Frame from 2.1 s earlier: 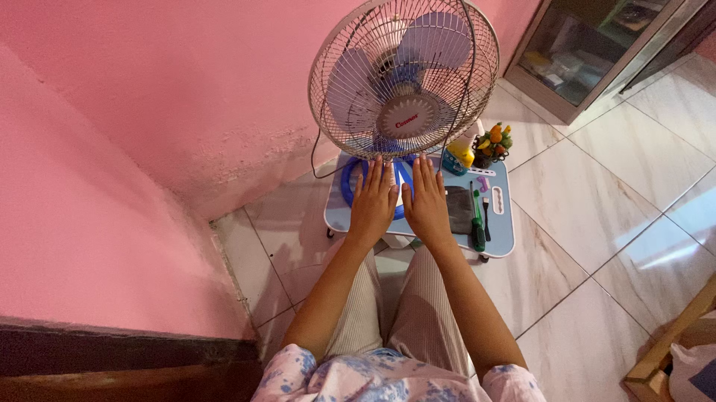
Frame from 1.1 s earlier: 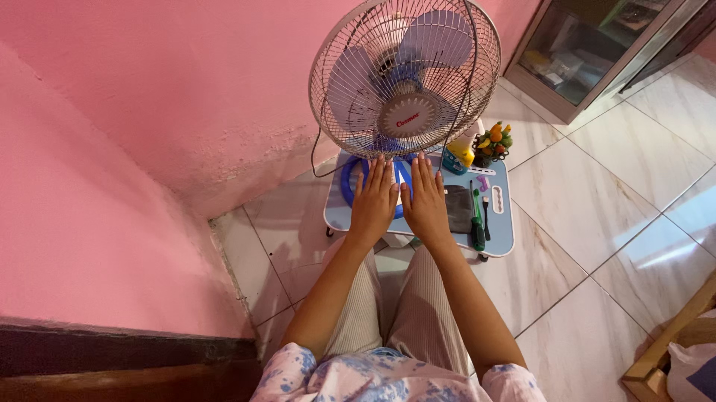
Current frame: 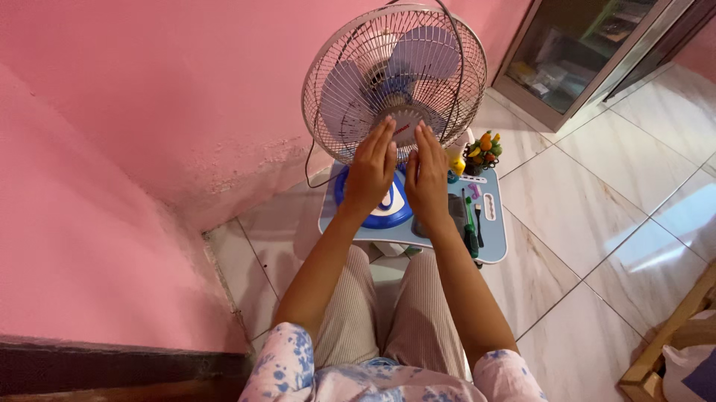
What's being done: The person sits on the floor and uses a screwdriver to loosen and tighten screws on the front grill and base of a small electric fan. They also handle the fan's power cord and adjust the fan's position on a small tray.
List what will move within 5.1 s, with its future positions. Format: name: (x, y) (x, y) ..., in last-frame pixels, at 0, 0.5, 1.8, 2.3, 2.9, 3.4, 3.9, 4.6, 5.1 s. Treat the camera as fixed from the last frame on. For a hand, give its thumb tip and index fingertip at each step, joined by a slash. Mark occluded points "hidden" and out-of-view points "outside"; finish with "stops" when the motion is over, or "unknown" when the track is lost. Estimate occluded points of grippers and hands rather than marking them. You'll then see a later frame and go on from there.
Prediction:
gray power cord: (454, 25) (454, 25) (449, 0) (449, 8) (442, 0) outside outside (340, 15) (325, 51)
left hand: (394, 145)/(391, 121) (419, 91)/(419, 67) outside outside outside outside outside outside unknown
right hand: (412, 153)/(418, 128) (437, 100)/(448, 74) (464, 58)/(470, 54) (465, 61)/(468, 62) (460, 52)/(461, 54) (437, 40)/(437, 43) (403, 34)/(403, 36) (367, 53)/(362, 52) (332, 126)/(318, 118)

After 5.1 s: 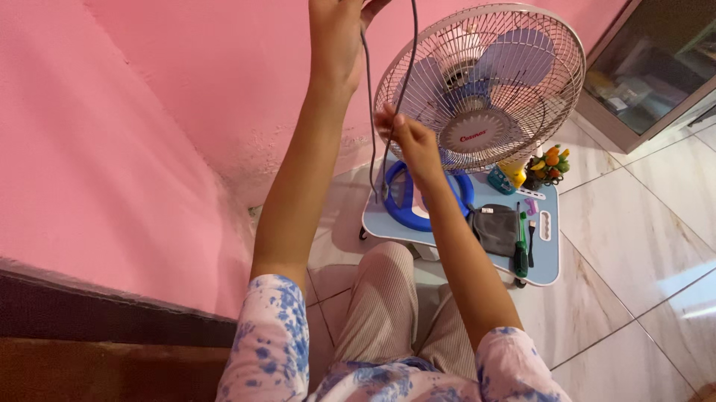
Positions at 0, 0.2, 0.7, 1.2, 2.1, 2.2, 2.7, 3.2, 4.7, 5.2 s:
gray power cord: (414, 39) (407, 41) (382, 48) (357, 105) (362, 136) (362, 137) (350, 150) (340, 149) (304, 157) (300, 174)
right hand: (398, 116)/(384, 106) (385, 140)/(372, 129) (402, 149)/(390, 149) (423, 123)/(407, 125) (399, 106)/(384, 104) (391, 106)/(378, 105) (366, 118)/(357, 116) (361, 131)/(343, 135) (307, 157)/(302, 159) (298, 165)/(297, 167)

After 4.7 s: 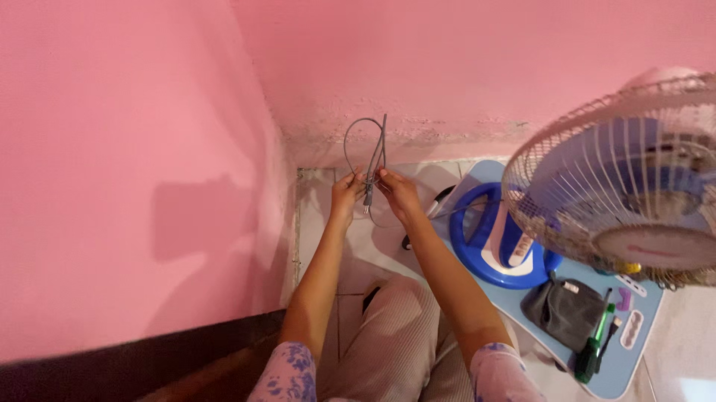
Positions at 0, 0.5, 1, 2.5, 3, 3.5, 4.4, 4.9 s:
gray power cord: (374, 159) (361, 172) (355, 192) (349, 191) (342, 189) (344, 204) stops
left hand: (360, 174)/(361, 167) (350, 174)/(348, 170) (343, 182)/(343, 181) (330, 200)/(323, 202) (335, 187)/(329, 187) (365, 191)/(370, 188) (435, 218)/(444, 210) (512, 259)/(522, 252)
right hand: (385, 172)/(378, 170) (367, 168)/(364, 168) (355, 176)/(352, 178) (356, 184)/(356, 192) (362, 181)/(357, 185) (383, 190)/(378, 191) (458, 218)/(454, 209) (541, 272)/(537, 259)

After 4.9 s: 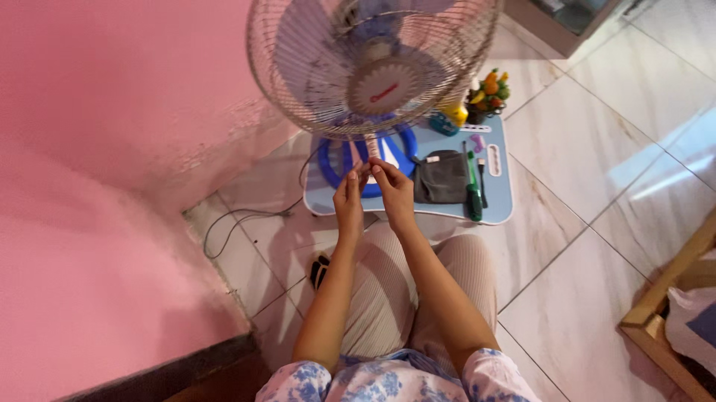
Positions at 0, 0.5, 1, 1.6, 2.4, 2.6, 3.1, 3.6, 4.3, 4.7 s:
green and black screwdriver: (472, 190) (472, 190) (472, 190) (472, 190) (475, 189) (474, 190) (490, 176) (518, 152) (440, 151) (446, 154)
left hand: (350, 173)/(360, 162) (430, 170)/(438, 160) (467, 170)/(475, 165) (471, 185)/(476, 188) (469, 188)/(470, 190) (472, 190)/(469, 188) (482, 190)/(477, 181) (501, 186)/(500, 168) (431, 189)/(428, 168) (387, 175)/(391, 159)
right hand: (376, 168)/(371, 159) (452, 169)/(449, 160) (496, 174)/(492, 168) (488, 192)/(490, 193) (478, 196)/(480, 200) (480, 195)/(477, 197) (493, 194)/(488, 191) (516, 190)/(518, 177) (436, 202)/(451, 174) (460, 201)/(477, 174)

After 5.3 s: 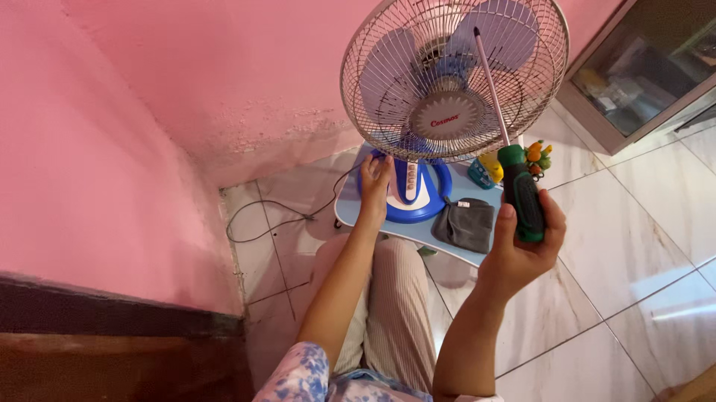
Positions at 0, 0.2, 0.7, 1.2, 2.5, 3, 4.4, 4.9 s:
green and black screwdriver: (511, 159) (506, 152) (504, 155) (491, 146) (442, 76) (444, 68) stops
left hand: (386, 161)/(372, 155) (384, 157)/(367, 149) (395, 156)/(380, 141) (399, 155)/(385, 142) (398, 159)/(363, 135) (390, 146)/(341, 114) (392, 143)/(343, 103) (392, 143)/(344, 102)
right hand: (507, 205)/(543, 195) (504, 200)/(538, 195) (507, 204)/(558, 205) (491, 198)/(541, 201) (443, 114)/(471, 95) (442, 97)/(478, 72) (414, 83)/(440, 52) (419, 85)/(448, 39)

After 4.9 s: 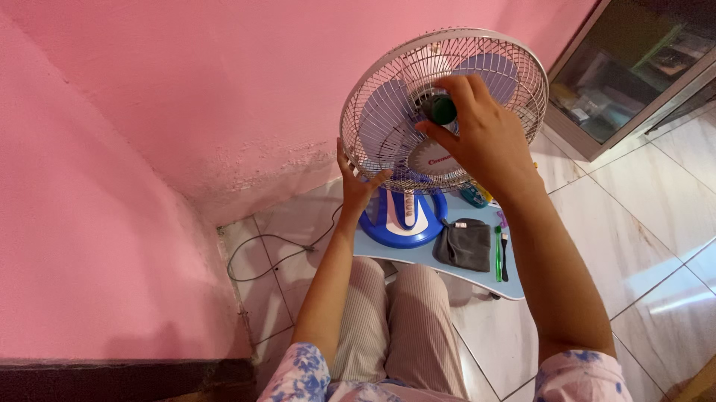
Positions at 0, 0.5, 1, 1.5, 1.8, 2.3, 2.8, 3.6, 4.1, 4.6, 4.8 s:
right hand: (418, 128)/(440, 88) (428, 132)/(433, 98) (429, 133)/(442, 97) (433, 138)/(448, 91) (428, 132)/(454, 98) (433, 123)/(450, 88) (431, 127)/(443, 96) (430, 131)/(440, 98) (431, 132)/(433, 102) (434, 134)/(443, 98) (432, 132)/(437, 96)

